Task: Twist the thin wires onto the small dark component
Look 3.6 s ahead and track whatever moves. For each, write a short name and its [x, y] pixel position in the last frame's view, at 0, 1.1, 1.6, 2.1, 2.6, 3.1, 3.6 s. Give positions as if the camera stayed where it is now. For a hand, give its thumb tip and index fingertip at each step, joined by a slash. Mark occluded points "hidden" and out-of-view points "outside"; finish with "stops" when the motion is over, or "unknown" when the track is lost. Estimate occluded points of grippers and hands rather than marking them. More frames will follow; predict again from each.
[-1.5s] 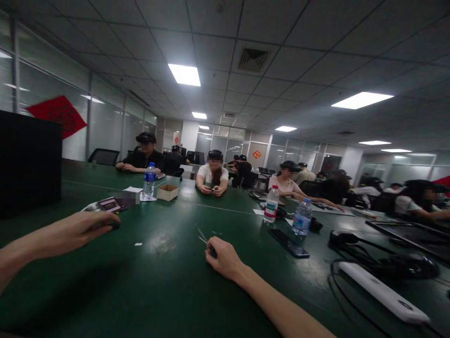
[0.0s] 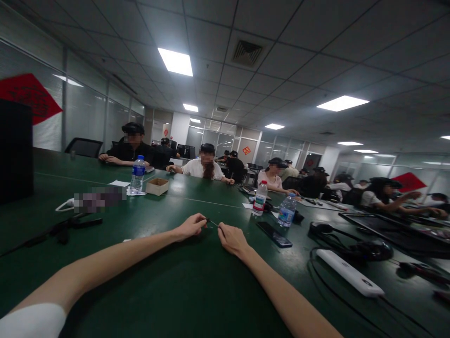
left hand: [208, 219]/[206, 220] [208, 227]/[209, 223] [208, 226]/[208, 226] [209, 230]/[208, 230] [209, 232]/[207, 231] stops

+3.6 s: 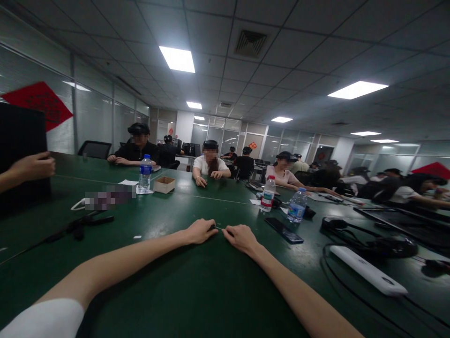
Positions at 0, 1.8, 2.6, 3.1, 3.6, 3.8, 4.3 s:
small dark component: [212, 226] hidden [212, 217] [212, 218] [212, 220] [214, 220] [214, 223]
left hand: [218, 231]/[214, 228] [241, 239]/[251, 232] [216, 216]/[216, 217] [215, 221]/[215, 216] [216, 222]/[216, 218] [218, 223]/[219, 221] [219, 226]/[220, 224]
right hand: [223, 231]/[228, 236] [237, 225]/[239, 225] [230, 225]/[232, 229] [226, 225]/[228, 231] [227, 225]/[229, 231] [227, 227]/[228, 232] [226, 230]/[229, 236]

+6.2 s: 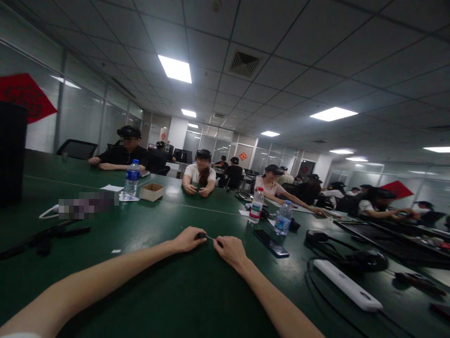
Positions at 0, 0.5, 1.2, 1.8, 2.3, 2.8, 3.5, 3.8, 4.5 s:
small dark component: [201, 236] [201, 236] [201, 235] [201, 236] [201, 236] [201, 235] [200, 234] [183, 220] hidden
left hand: [207, 240]/[208, 237] [206, 240]/[207, 238] [206, 239]/[208, 237] [206, 240]/[207, 237] [206, 241]/[207, 238] [206, 239]/[207, 237] [205, 237]/[205, 236] [185, 224]/[182, 222] [129, 206]/[122, 205]

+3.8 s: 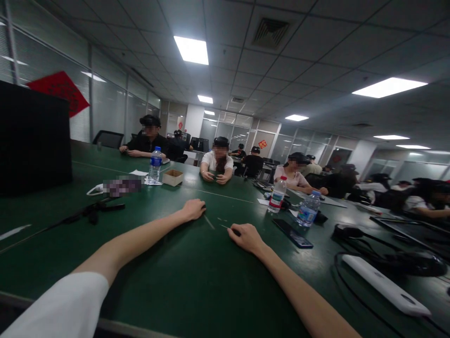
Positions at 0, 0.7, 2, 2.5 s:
small dark component: [203, 206] hidden [194, 200] [193, 201]
left hand: [206, 209]/[203, 208] [155, 190]/[149, 189] [196, 203]/[195, 201] [196, 203]/[194, 201]

